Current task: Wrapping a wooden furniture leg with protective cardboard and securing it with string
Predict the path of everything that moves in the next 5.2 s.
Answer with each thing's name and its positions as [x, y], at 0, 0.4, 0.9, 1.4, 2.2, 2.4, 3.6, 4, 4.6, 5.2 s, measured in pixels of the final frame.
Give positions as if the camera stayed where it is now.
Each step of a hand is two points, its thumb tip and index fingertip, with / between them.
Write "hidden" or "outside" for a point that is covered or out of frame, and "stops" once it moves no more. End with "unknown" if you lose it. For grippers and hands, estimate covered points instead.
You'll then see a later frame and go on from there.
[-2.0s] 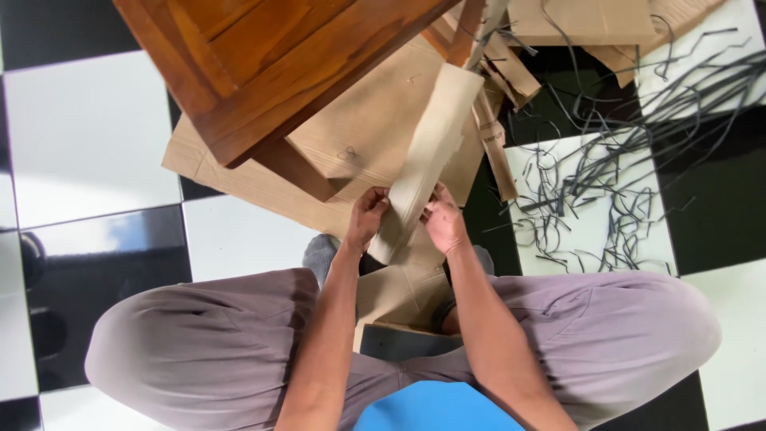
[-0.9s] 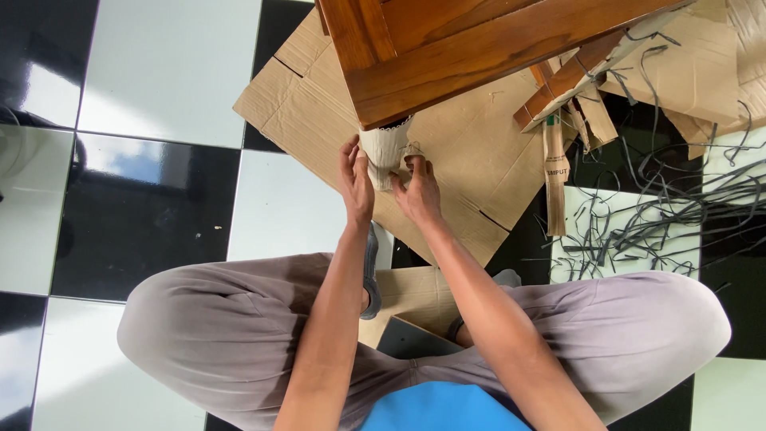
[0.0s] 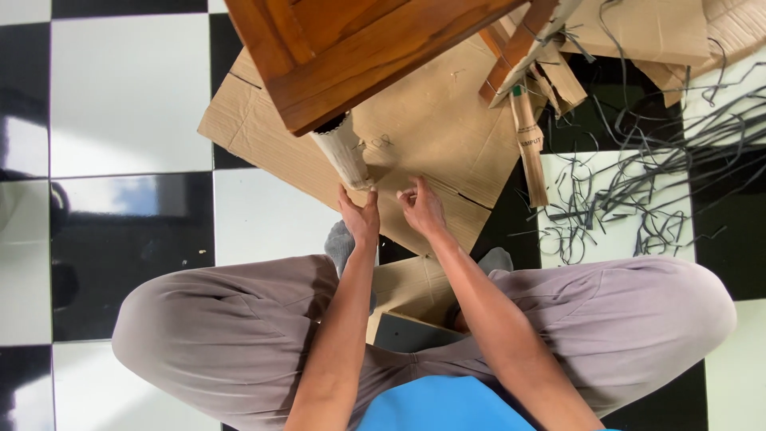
corrugated cardboard strip: [343, 153] [343, 153] [343, 153] [343, 153] [343, 153] [343, 153] [353, 135] [353, 137] [351, 154] [345, 160]
dark grey string: hidden hidden hidden [568, 208] [489, 201] [462, 193] hidden hidden hidden [310, 127]
left hand: [376, 187]/[342, 181] [433, 215]/[427, 207] [474, 248]/[467, 236] [478, 253]/[472, 240] [484, 190]/[485, 193] [450, 180]/[453, 178] [378, 129]/[343, 109] [381, 129]/[326, 106] [349, 165]/[332, 98] [317, 128]/[312, 122]
right hand: [401, 196]/[410, 180] [448, 210]/[455, 203] [526, 227]/[533, 225] [570, 221]/[568, 211] [499, 205]/[499, 203] [473, 197]/[478, 200] [374, 112]/[367, 118] [338, 147]/[357, 132] [334, 154]/[352, 130] [328, 159]/[352, 131]

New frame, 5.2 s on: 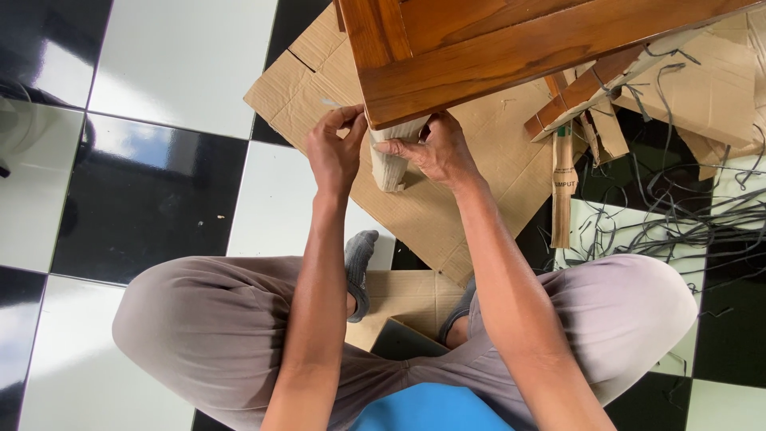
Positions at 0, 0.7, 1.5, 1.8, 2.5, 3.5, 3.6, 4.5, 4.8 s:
corrugated cardboard strip: [391, 156] [404, 156] [415, 148] stops
dark grey string: [363, 113] [384, 141] [411, 143] [414, 151] [404, 169] [398, 150] [398, 150] [403, 149] [406, 150]
left hand: [368, 115]/[365, 108] [379, 133]/[384, 139] [402, 150]/[402, 153] [410, 157]/[407, 160] [401, 160]/[401, 165] [404, 171]/[400, 165] [400, 172]/[397, 165] [390, 144]/[404, 153] [400, 153]/[403, 156]
right hand: [374, 150]/[402, 129] [388, 146]/[415, 129] [420, 143]/[426, 148] [422, 157]/[415, 159] [395, 181]/[396, 192] [393, 155]/[396, 154] [397, 156]/[401, 155] [409, 160]/[407, 160] [409, 160]/[411, 157]

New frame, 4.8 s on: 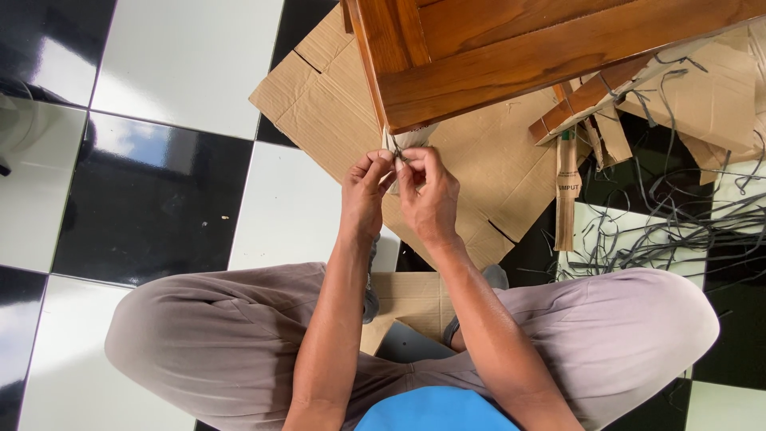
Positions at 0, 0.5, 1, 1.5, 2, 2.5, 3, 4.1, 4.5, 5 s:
left hand: [391, 154]/[394, 157] [383, 152]/[380, 148] [386, 153]/[383, 154] [375, 131]/[373, 139] [370, 135]/[368, 143] [377, 142]/[375, 144] [392, 149]/[376, 140] [391, 150]/[383, 145] stops
right hand: [399, 161]/[401, 158] [398, 164]/[396, 162] [396, 168]/[396, 161] [410, 163]/[407, 163] [410, 171]/[408, 171] [409, 173]/[408, 171] [412, 164]/[398, 155] [408, 157]/[400, 157] stops

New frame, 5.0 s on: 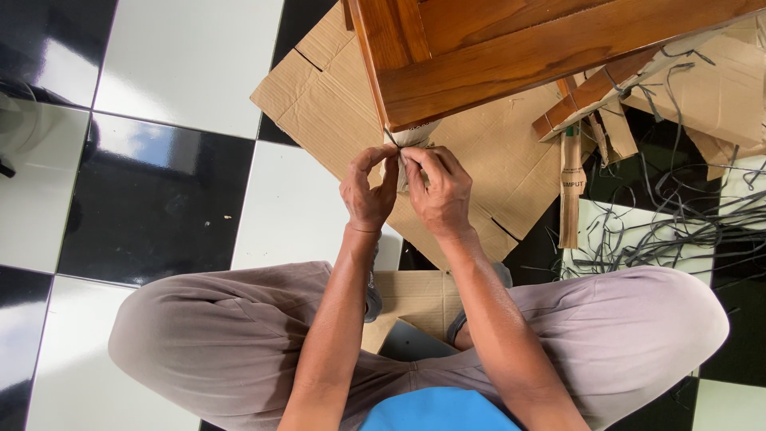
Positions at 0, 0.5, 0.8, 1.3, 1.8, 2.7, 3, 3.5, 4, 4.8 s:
dark grey string: [397, 147] [399, 146] [399, 147] [396, 148] [395, 148] [398, 151] [401, 152] [399, 152] [396, 214] [396, 214]
left hand: [390, 153]/[381, 147] [390, 153]/[382, 148] [391, 153]/[381, 148] [391, 158]/[389, 151] [392, 158]/[390, 149] [389, 153]/[388, 151] [386, 146]/[387, 147] [382, 138]/[385, 136] [378, 166]/[381, 167] [460, 261]/[459, 259]
right hand: [407, 154]/[403, 155] [407, 155]/[400, 152] [406, 155]/[400, 151] [402, 158]/[399, 154] [399, 160]/[396, 155] [402, 160]/[403, 160] [412, 160]/[415, 161] [406, 169]/[411, 172] [400, 183]/[407, 185] [499, 259]/[498, 257]

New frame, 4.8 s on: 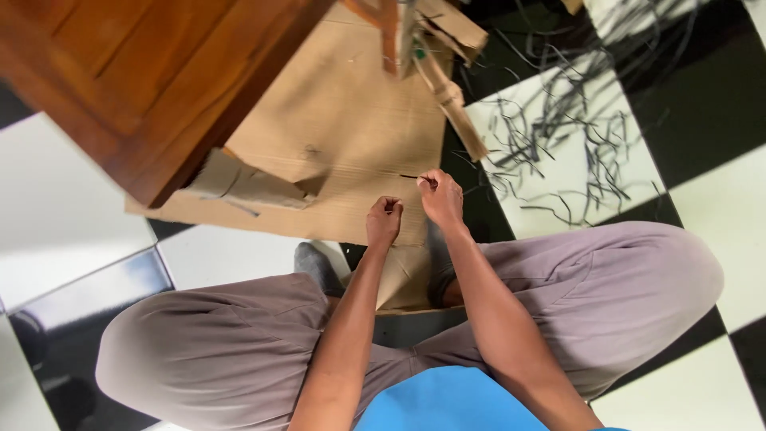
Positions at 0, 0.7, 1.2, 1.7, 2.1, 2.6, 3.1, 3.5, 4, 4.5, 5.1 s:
corrugated cardboard strip: [245, 182] [245, 182] [245, 182] [245, 182] [245, 182] [245, 182] [245, 182] [245, 182] [220, 160] stops
dark grey string: hidden [515, 157] [484, 158] [407, 180] [372, 164] [344, 175] [323, 197] [354, 161] [320, 152] [283, 142] [288, 149]
left hand: [399, 205]/[399, 204] [415, 216]/[411, 214] [422, 198]/[422, 197] [400, 169]/[401, 168] [336, 156]/[337, 153] [345, 168]/[344, 163] [310, 184]/[313, 190] [280, 157]/[227, 155] [272, 161]/[237, 133] [235, 155]/[225, 142] [255, 175]/[255, 176]
right hand: [420, 183]/[421, 182] [506, 168]/[512, 158] [479, 161]/[477, 151] [413, 184]/[416, 179] [424, 169]/[424, 170] [364, 164]/[361, 158] [330, 195]/[331, 196] [340, 132]/[342, 135] [287, 129]/[276, 125] [288, 140]/[257, 112] [295, 153]/[299, 156]

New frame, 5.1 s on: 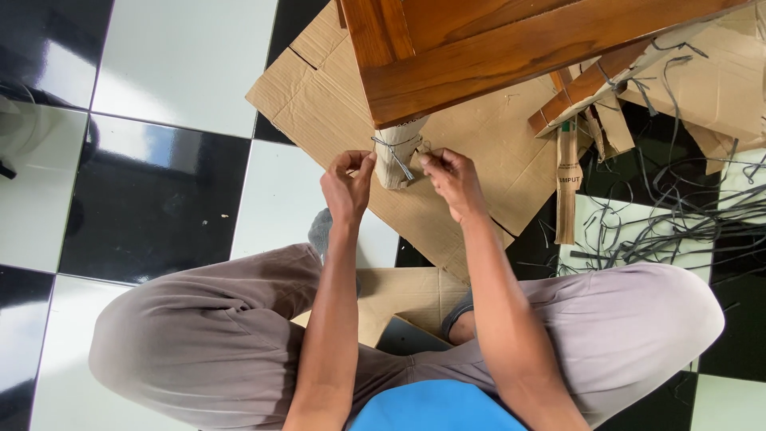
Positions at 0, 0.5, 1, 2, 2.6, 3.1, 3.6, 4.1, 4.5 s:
dark grey string: [415, 152] [397, 175] [395, 193] [391, 185] [389, 182] stops
left hand: [370, 157]/[369, 157] [388, 169]/[386, 169] [401, 179]/[395, 177] [399, 193]/[399, 189] [385, 189]/[384, 182] [386, 178]/[382, 178] [375, 164]/[387, 175] [384, 172]/[388, 174] [388, 184]/[386, 170]
right hand: [421, 160]/[421, 164] [408, 177]/[407, 177] [397, 190]/[393, 192] [391, 179]/[397, 178] [394, 178]/[395, 176] [391, 184]/[387, 179] [389, 180]/[389, 180] [397, 178]/[398, 176] [390, 182]/[387, 180]

